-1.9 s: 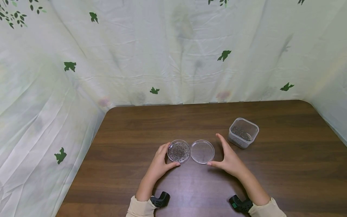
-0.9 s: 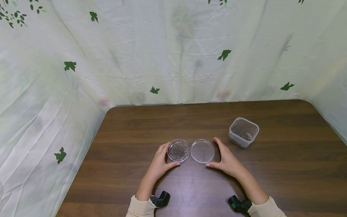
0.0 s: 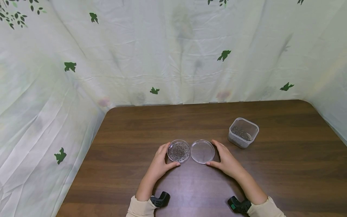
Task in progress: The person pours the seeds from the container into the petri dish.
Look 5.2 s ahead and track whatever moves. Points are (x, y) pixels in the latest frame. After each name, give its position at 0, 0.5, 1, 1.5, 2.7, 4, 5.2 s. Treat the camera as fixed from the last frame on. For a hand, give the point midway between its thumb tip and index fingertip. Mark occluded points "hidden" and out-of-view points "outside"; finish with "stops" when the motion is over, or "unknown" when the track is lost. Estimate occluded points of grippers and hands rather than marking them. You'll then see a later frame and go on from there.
clear round petri dish lid: (203, 151) (202, 152) (203, 152) (203, 151) (202, 149) (199, 148) (197, 147)
right hand: (204, 151) (203, 151) (203, 151) (203, 151) (202, 149) (198, 145) (193, 143)

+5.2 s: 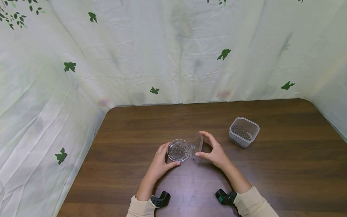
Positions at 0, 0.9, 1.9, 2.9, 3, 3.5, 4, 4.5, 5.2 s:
clear round petri dish lid: (197, 146) (194, 146) (188, 146) (182, 147) (182, 147) (180, 148) stops
right hand: (193, 143) (188, 142) (183, 144) (177, 147) stops

